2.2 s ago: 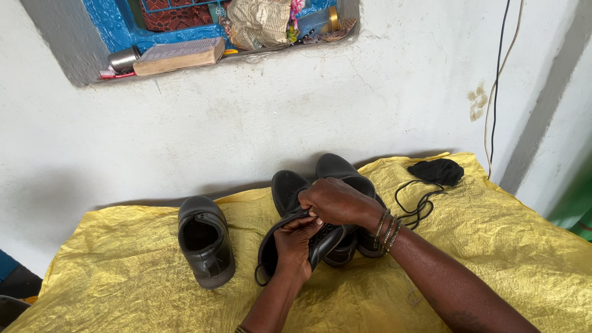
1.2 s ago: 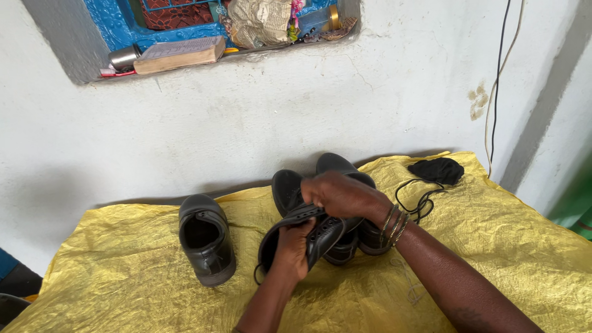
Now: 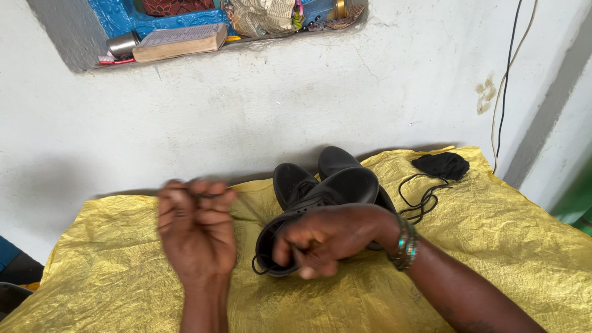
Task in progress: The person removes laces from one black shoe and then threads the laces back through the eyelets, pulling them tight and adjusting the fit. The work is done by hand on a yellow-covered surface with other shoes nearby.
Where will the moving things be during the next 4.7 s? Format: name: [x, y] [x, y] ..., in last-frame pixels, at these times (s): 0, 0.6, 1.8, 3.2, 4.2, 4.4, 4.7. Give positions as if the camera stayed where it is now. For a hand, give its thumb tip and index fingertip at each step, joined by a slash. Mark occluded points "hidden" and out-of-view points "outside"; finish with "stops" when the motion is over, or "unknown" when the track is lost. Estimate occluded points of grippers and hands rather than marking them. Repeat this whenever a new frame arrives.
black leather shoe: [324, 202] [319, 218] [322, 222] [320, 224] stops
black shoelace: [264, 217] [340, 224] [331, 205] [327, 210] [331, 211] stops
left hand: [179, 188]/[185, 188] [302, 224]/[306, 226] [296, 220]/[299, 214] [311, 213]/[310, 209] [319, 212]/[317, 210] [320, 211]/[319, 210] [314, 216]/[316, 212]
right hand: [300, 269]/[286, 258] [350, 209]/[346, 211] [331, 192]/[324, 196] [314, 200]/[320, 202] [317, 202]/[322, 208] [320, 205]/[316, 205] [319, 202]/[313, 200]

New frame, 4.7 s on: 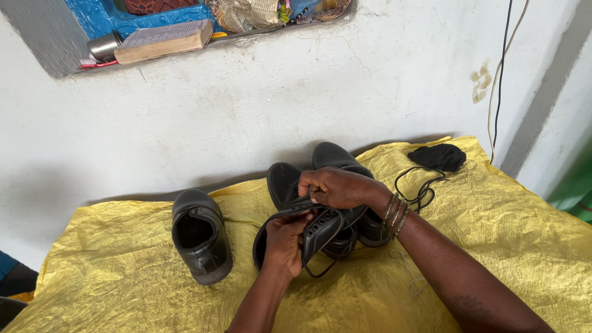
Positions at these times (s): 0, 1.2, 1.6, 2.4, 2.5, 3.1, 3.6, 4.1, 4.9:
black leather shoe: [315, 227] [325, 217] [302, 226] [307, 225] [306, 226] [320, 200] [330, 212] [324, 214] [318, 210]
black shoelace: [326, 209] [352, 159] [298, 200] [315, 199] [310, 199] [300, 199] [297, 241] [311, 209] [314, 192]
left hand: [308, 215]/[310, 210] [324, 204]/[327, 198] [219, 187]/[225, 186] [289, 232]/[282, 207] [276, 222]/[277, 213] [295, 223]/[294, 209] [283, 212]/[282, 210] [323, 232]/[317, 224] [323, 237]/[314, 246]
right hand: [312, 200]/[306, 198] [402, 136]/[436, 141] [344, 145]/[349, 139] [309, 174]/[306, 174] [304, 188]/[301, 180] [328, 150]/[338, 121] [331, 153]/[326, 128] [319, 157]/[313, 125] [315, 160]/[310, 129]

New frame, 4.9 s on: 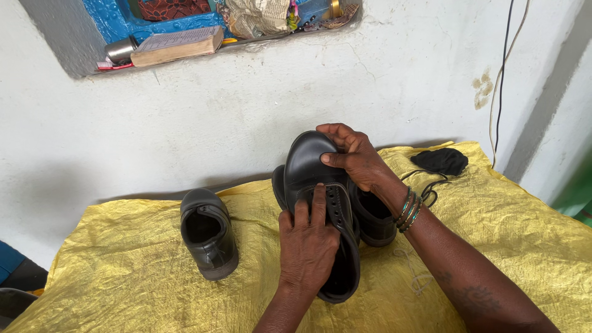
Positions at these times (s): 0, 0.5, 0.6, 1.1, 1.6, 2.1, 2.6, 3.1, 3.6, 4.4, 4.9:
black leather shoe: [324, 208] [325, 213] [325, 214] [321, 216] [314, 224] [306, 218] [297, 216] [286, 212] [299, 208] [308, 211] [308, 210]
black shoelace: [319, 192] [311, 203] [308, 207] [245, 230] [275, 207] [299, 208] [289, 205] [294, 210] [307, 213] [319, 223] [317, 223]
left hand: [327, 236]/[318, 244] [326, 250]/[325, 245] [298, 240]/[303, 234] [83, 247]/[87, 228] [280, 206]/[280, 185] [297, 217]/[308, 214] [285, 213]/[303, 223] [312, 216]/[318, 232] [309, 221]/[318, 223] [318, 227]/[323, 226] [320, 216]/[331, 214]
right hand: [321, 161]/[316, 131] [326, 160]/[322, 134] [327, 160]/[323, 135] [322, 162]/[318, 134] [303, 169]/[294, 133] [296, 167]/[288, 135] [308, 229]/[294, 172] [321, 222]/[298, 192] [347, 236]/[332, 208] [356, 242]/[341, 213] [354, 245]/[340, 217]

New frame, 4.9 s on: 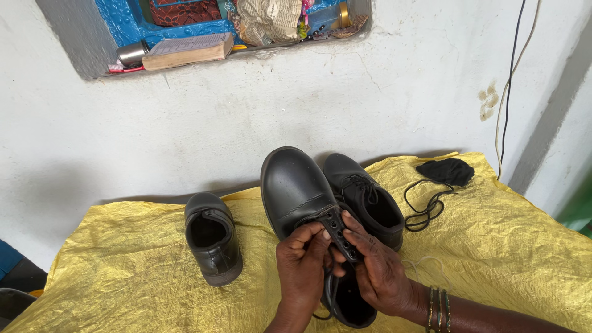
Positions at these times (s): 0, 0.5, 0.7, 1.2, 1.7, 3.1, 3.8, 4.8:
black leather shoe: [317, 220] [313, 225] [314, 223] [304, 235] [303, 241] [350, 244] [353, 250] [354, 254]
black shoelace: [326, 233] [320, 222] [325, 221] [335, 182] [427, 138] [451, 213] [337, 234] [332, 232]
left hand: [329, 226]/[340, 225] [317, 226]/[325, 224] [320, 227]/[327, 221] [295, 220]/[292, 215] [282, 218]/[287, 219] [336, 231]/[324, 217] [318, 235]/[326, 228] [316, 237]/[322, 224]
right hand: [362, 256]/[349, 227] [353, 253]/[347, 220] [339, 228]/[333, 209] [374, 157]/[373, 156] [570, 99]/[545, 116] [490, 119]/[478, 131] [331, 218]/[332, 220] [332, 226]/[340, 218]

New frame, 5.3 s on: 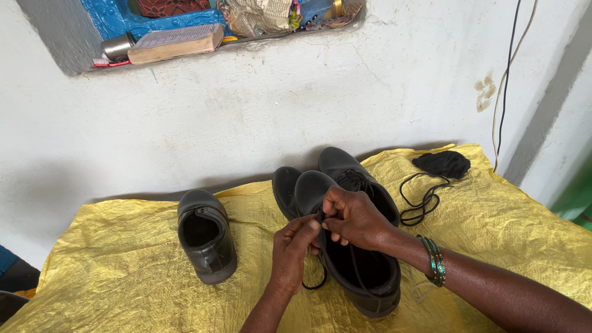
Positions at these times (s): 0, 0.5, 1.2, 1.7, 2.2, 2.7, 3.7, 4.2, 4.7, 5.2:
black leather shoe: [350, 250] [348, 244] [340, 246] [339, 247] [340, 249] [339, 250] [342, 248] [329, 224] [337, 238] [342, 254]
black shoelace: [324, 227] [294, 215] [280, 236] [293, 258] [303, 268] [307, 265] [340, 224] [325, 215] [307, 248] [315, 245]
left hand: [314, 225]/[320, 220] [227, 208]/[243, 207] [216, 204]/[214, 204] [300, 229]/[301, 239] [299, 239]/[291, 237] [302, 253]/[295, 249] [314, 227]/[318, 215] [352, 269]/[375, 258] [272, 218]/[297, 220] [308, 222]/[313, 223]
right hand: [325, 222]/[331, 213] [355, 194]/[345, 188] [349, 247]/[330, 200] [362, 238]/[331, 200] [361, 237]/[330, 199] [359, 240]/[330, 201] [393, 183]/[378, 186] [335, 259]/[342, 263] [327, 278]/[345, 272] [333, 247]/[329, 212]

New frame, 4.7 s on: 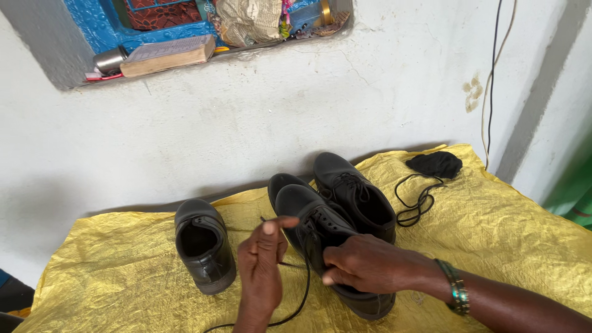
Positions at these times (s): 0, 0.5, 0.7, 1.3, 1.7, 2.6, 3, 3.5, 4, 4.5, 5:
black leather shoe: [333, 240] [339, 256] [339, 257] [338, 252] [337, 254] [338, 257] [332, 273] [336, 263] [333, 263] [331, 264] [330, 259]
black shoelace: [303, 252] [311, 249] [323, 231] [326, 224] [326, 221] [325, 218] [319, 238] [320, 218] [319, 218] [315, 217] [315, 214]
left hand: [268, 224]/[293, 225] [303, 226]/[308, 227] [325, 236]/[329, 231] [321, 228]/[318, 231] [323, 223]/[320, 228] [320, 220]/[318, 218] [291, 213]/[297, 202] [324, 232]/[319, 232] [316, 225]/[314, 229] [319, 224]/[316, 226] [310, 223]/[312, 224]
right hand: [325, 280]/[342, 274] [329, 250]/[324, 215] [338, 246]/[324, 212] [331, 216]/[331, 218] [332, 217]/[328, 217] [330, 219]/[327, 222] [329, 222]/[324, 228] [332, 217]/[324, 220] [331, 218]/[323, 221] [329, 205]/[316, 213] [321, 200]/[320, 205]

